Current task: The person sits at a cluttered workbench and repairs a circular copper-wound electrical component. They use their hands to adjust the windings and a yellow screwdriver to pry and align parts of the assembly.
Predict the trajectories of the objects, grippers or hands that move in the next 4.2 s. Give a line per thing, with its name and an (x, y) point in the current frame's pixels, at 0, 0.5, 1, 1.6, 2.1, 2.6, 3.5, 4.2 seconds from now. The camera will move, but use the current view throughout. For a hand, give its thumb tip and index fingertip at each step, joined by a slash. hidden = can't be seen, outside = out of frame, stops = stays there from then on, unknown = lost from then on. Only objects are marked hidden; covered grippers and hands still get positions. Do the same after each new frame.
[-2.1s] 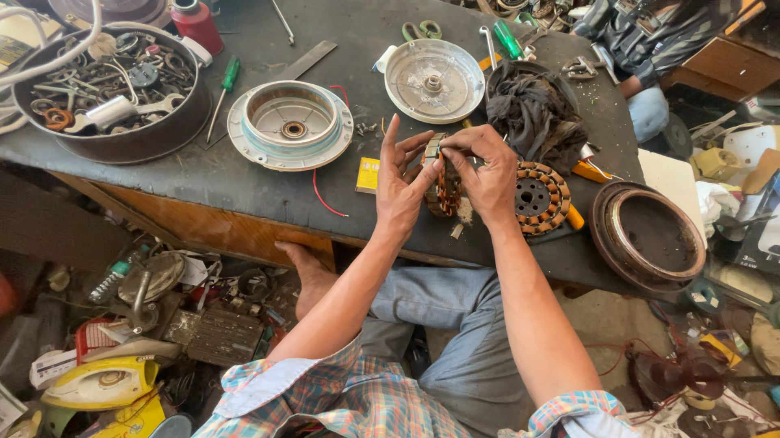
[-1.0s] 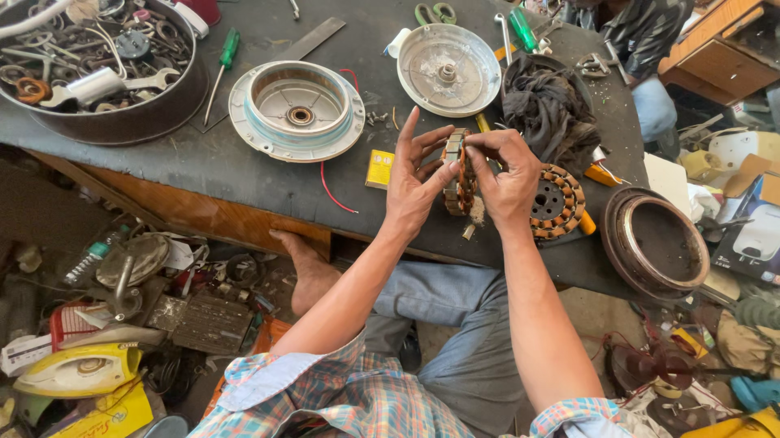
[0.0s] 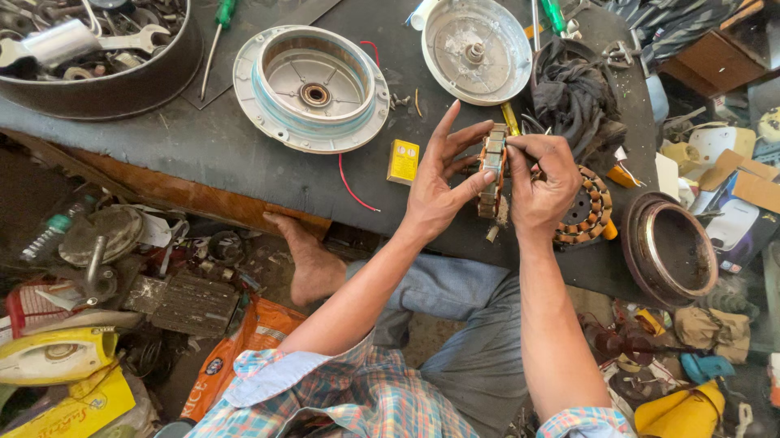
left hand: (494, 178)/(457, 104) (492, 180)/(456, 105) (490, 180)/(453, 105) (489, 183)/(455, 108) (493, 184)/(457, 107) (494, 182)/(459, 107) (496, 184)/(461, 107) (478, 165)/(459, 112)
right hand: (509, 146)/(513, 142) (513, 157)/(517, 145) (504, 167)/(508, 144) (513, 173)/(521, 153) (513, 163)/(527, 142) (512, 163)/(532, 136) (518, 160)/(543, 131) (509, 163)/(535, 134)

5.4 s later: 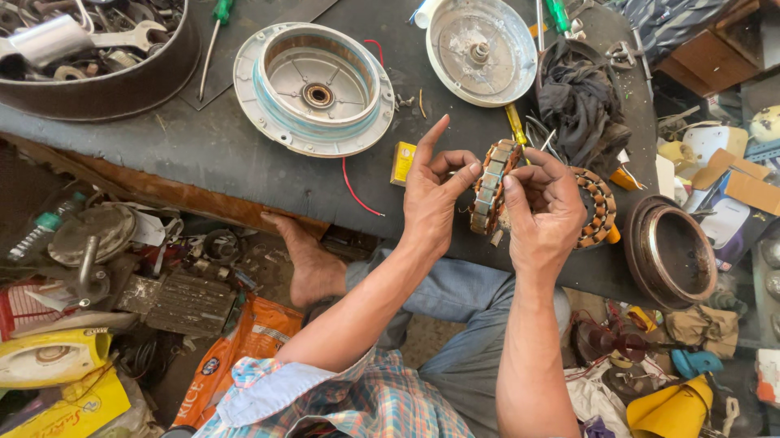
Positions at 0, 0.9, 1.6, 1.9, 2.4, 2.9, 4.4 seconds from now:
copper-wound stator with metal shaft: (494, 186) (494, 189) (500, 188) (499, 190) (513, 198) (527, 223) (480, 203)
left hand: (479, 169)/(447, 117) (465, 161)/(444, 124) (454, 174)/(439, 143) (454, 186)/(440, 155) (453, 187)/(434, 164) (505, 177)/(508, 160) (482, 250)/(500, 202)
right hand: (507, 180)/(530, 152) (509, 189)/(522, 164) (476, 208)/(516, 157) (473, 212)/(516, 160) (489, 232)/(546, 186) (512, 260)/(582, 232) (495, 251)/(536, 216)

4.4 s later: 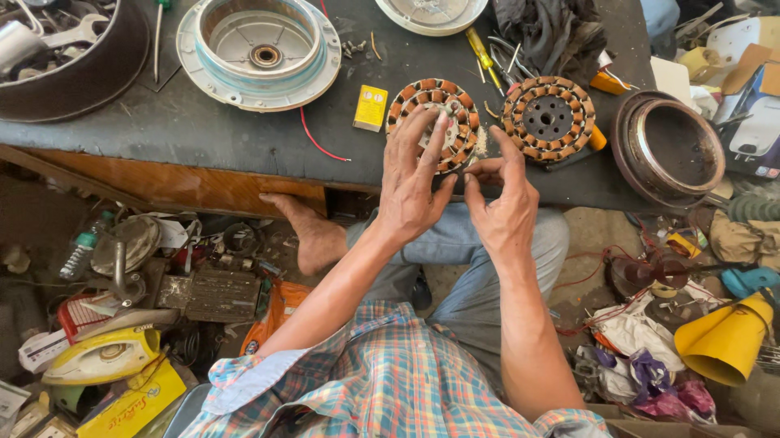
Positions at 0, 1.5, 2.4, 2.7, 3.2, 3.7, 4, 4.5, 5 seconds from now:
left hand: (453, 177)/(445, 116) (451, 168)/(457, 128) (451, 166)/(462, 131) stops
right hand: (469, 177)/(497, 128) (461, 179)/(478, 135) (468, 184)/(475, 138) (464, 184)/(478, 140) (473, 187)/(485, 142) (460, 186)/(471, 140) (464, 181)/(467, 145) (471, 187)/(481, 146) (468, 182)/(470, 142)

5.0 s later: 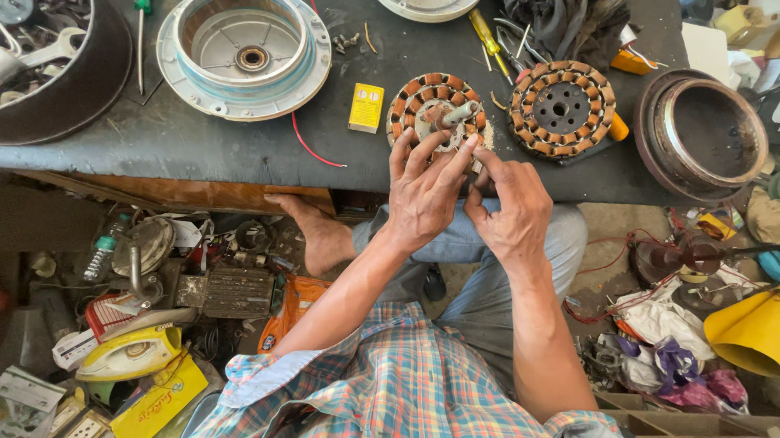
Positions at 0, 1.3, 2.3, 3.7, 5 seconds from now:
left hand: (461, 173)/(470, 137) (460, 173)/(469, 136) (463, 171)/(466, 133) (461, 174)/(465, 132) (458, 162)/(431, 105)
right hand: (479, 187)/(479, 147) (474, 183)/(483, 142) (475, 181)/(502, 139) (478, 187)/(496, 139) (482, 259)/(480, 233)

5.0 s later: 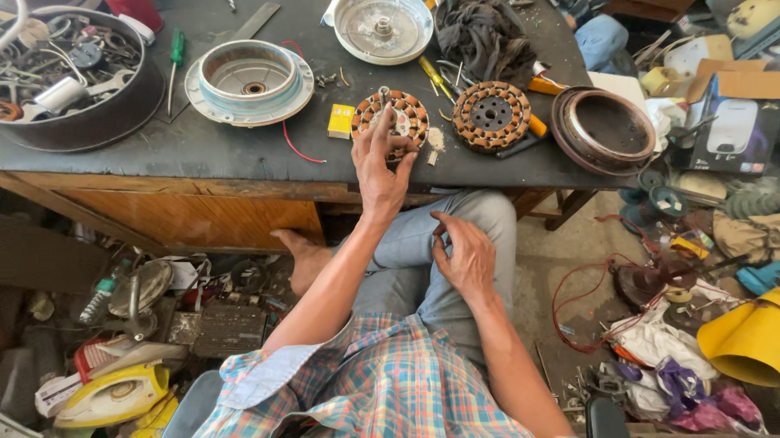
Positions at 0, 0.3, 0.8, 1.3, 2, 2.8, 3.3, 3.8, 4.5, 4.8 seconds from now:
yellow screwdriver: (433, 74) (433, 74) (433, 74) (433, 74) (433, 74) (433, 74) (433, 74) (433, 74) (435, 72) (444, 58)
left hand: (412, 156)/(385, 105) (413, 148)/(377, 97) (398, 140)/(358, 93) (409, 158)/(372, 104) (409, 159)/(380, 107) (408, 156)/(379, 104) (408, 158)/(380, 106) (412, 159)/(386, 107) (410, 170)/(403, 111) (412, 169)/(402, 108)
right hand: (439, 240)/(434, 214) (435, 235)/(430, 216) (435, 233)/(431, 216) (443, 180)/(443, 159) (419, 145)/(419, 132) (419, 141)/(423, 135) (425, 146)/(423, 132) (470, 96)/(467, 88) (449, 80)/(445, 64) (473, 67)/(466, 59)

